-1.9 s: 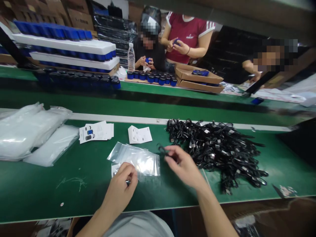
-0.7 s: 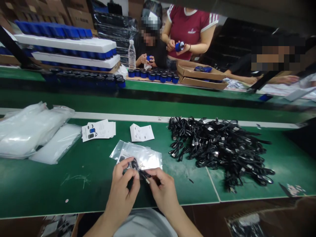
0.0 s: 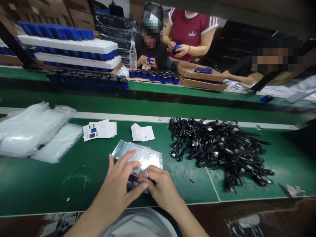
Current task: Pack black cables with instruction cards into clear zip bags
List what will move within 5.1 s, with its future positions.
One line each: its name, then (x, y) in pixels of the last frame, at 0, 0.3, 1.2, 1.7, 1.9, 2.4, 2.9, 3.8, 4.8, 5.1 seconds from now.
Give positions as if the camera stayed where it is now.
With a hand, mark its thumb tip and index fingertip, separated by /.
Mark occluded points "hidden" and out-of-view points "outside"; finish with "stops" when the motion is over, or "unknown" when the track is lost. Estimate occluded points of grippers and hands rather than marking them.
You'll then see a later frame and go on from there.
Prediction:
clear zip bag with instruction card: (134, 178) (135, 176) (138, 179) (138, 179) (140, 178) (138, 184) (140, 181) (124, 194) hidden hidden
coiled black cable: (134, 178) (132, 176) (139, 181) (139, 180) (140, 180) (137, 193) (140, 185) (124, 194) hidden hidden
clear zip bag: hidden hidden hidden hidden hidden hidden hidden hidden (138, 167) (137, 175)
left hand: (141, 183)/(141, 169) (141, 181)/(134, 181) (133, 168)/(134, 172) (130, 169)/(130, 175) (134, 168)/(138, 172) (134, 174)/(136, 177) (137, 171)/(139, 177) (122, 175)/(125, 182) unknown
right hand: (142, 177)/(136, 183) (146, 177)/(145, 165) (151, 168)/(149, 171) (151, 167)/(150, 172) (148, 166)/(146, 173) (139, 174)/(136, 186) (143, 171)/(142, 179) (132, 182)/(122, 184) (134, 181)/(122, 173) (149, 168)/(151, 151)

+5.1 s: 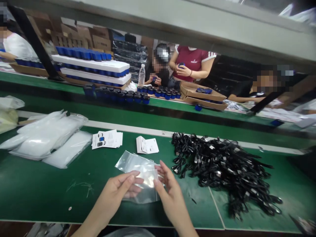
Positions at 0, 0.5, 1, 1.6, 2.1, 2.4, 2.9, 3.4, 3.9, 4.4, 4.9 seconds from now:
clear zip bag: (142, 188) (140, 185) (139, 184) (141, 176) (141, 179) (123, 181) (124, 166) (116, 166) (126, 164) (129, 168) (128, 175)
folded instruction card: hidden hidden hidden hidden (148, 145) (144, 146) (139, 161) (132, 185) (147, 190) (144, 188) (135, 181)
left hand: (136, 175)/(140, 174) (136, 186)/(136, 181) (139, 186)/(142, 190) (140, 185)/(137, 196) (134, 189)/(131, 198) (133, 186)/(130, 195) (128, 170)/(128, 176) (122, 170)/(121, 175) (125, 173)/(124, 179) (136, 183)/(135, 191) (139, 189)/(140, 193)
right hand: (154, 182)/(156, 165) (145, 179)/(147, 187) (140, 182)/(139, 189) (146, 189)/(140, 183) (151, 181)/(148, 187) (146, 156)/(145, 142) (150, 162)/(144, 161) (138, 183)/(142, 182) (143, 188)/(139, 192) (142, 187)/(141, 197) (146, 189)/(146, 189)

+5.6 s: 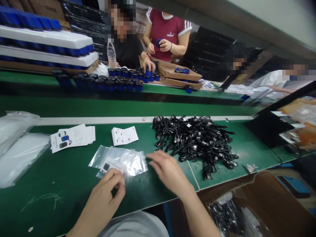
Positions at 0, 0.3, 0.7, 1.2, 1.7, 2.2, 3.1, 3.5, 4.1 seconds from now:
clear zip bag: (111, 170) (110, 170) (108, 172) (112, 172) (114, 173) (121, 190) (120, 189) (121, 188) (120, 194)
folded instruction card: (111, 169) (110, 168) (108, 171) (111, 172) (112, 172) (118, 191) (119, 191) (121, 191) (120, 199)
coiled black cable: hidden (165, 151) (129, 180) (126, 181) (119, 174) (117, 192) (120, 191) (121, 192) (120, 201)
left hand: (123, 182)/(123, 192) (124, 176)/(123, 186) (124, 175)/(125, 183) (119, 181)/(120, 187) (122, 186)/(123, 194) (125, 200)/(123, 174) (111, 178)/(113, 183) (113, 174)/(116, 181) (111, 183)/(119, 186)
right hand: (151, 164)/(144, 159) (168, 151)/(165, 153) (131, 182)/(124, 189) (135, 196)/(121, 180) (127, 179)/(129, 184) (123, 186)/(132, 186) (134, 175)/(134, 180) (130, 171)/(128, 180) (120, 183)/(124, 187)

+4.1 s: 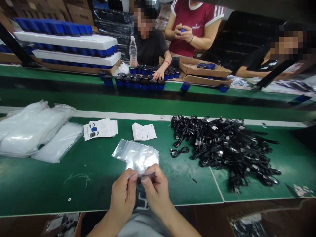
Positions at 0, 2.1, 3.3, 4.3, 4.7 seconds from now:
left hand: (134, 175)/(140, 179) (84, 217)/(99, 186) (132, 181)/(136, 179) (133, 179)/(134, 185) (137, 178)/(134, 189)
right hand: (141, 176)/(145, 181) (138, 182)/(129, 178) (136, 178)/(136, 187) (141, 179)/(135, 180) (144, 178)/(138, 183)

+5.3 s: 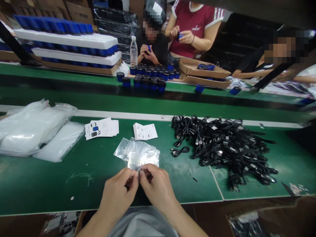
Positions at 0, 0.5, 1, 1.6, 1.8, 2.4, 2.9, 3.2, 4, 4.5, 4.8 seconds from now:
clear zip bag: (137, 160) (128, 157) (127, 156) (124, 155) (123, 154) (117, 151) (125, 151) (131, 160) (134, 165) (134, 172) (134, 167)
folded instruction card: (145, 132) (140, 131) (141, 133) (156, 141) (146, 170) (130, 183) (144, 182) (148, 175) (145, 175) (133, 171) (131, 165)
left hand: (135, 174)/(134, 181) (132, 169)/(131, 177) (132, 169)/(132, 177) (126, 163)/(128, 169) (124, 160)/(126, 166) (114, 158)/(116, 166) (130, 167)/(129, 171) (135, 172)/(138, 171) (139, 181)/(143, 182) (143, 189)/(148, 191) (141, 175)/(142, 179)
right hand: (142, 173)/(139, 175) (142, 128)/(143, 124) (130, 128)/(142, 124) (154, 139)/(155, 144) (146, 167)/(152, 176) (123, 194)/(127, 184) (143, 184)/(140, 186) (147, 179)/(151, 190) (152, 181)/(145, 183) (144, 174)/(142, 175) (155, 165)/(151, 159)

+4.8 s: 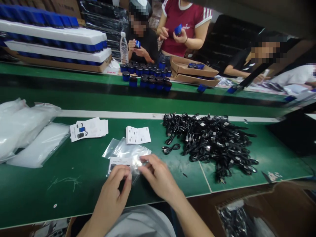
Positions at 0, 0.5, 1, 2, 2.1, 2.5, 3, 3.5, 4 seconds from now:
clear zip bag: (122, 168) (123, 162) (121, 165) (122, 183) (124, 182) (132, 186) (133, 181) (130, 185) (131, 183)
folded instruction card: (120, 166) (122, 162) (118, 163) (120, 183) (122, 183) (131, 188) (132, 183) (130, 191) (131, 186)
coiled black cable: (171, 149) (155, 168) (136, 171) (119, 181) (122, 181) (132, 185) (133, 182) (130, 193) (132, 186)
left hand: (130, 176)/(131, 180) (132, 171)/(133, 176) (130, 174)/(132, 175) (132, 176)/(126, 179) (132, 176)/(127, 177) (123, 173)/(127, 176) stops
right hand: (145, 164)/(141, 159) (157, 166)/(154, 155) (143, 176)/(145, 176) (138, 180)/(139, 171) (140, 175)/(140, 176) (144, 169)/(142, 175) (142, 170)/(141, 177) (131, 178)/(126, 182) (138, 170)/(138, 178)

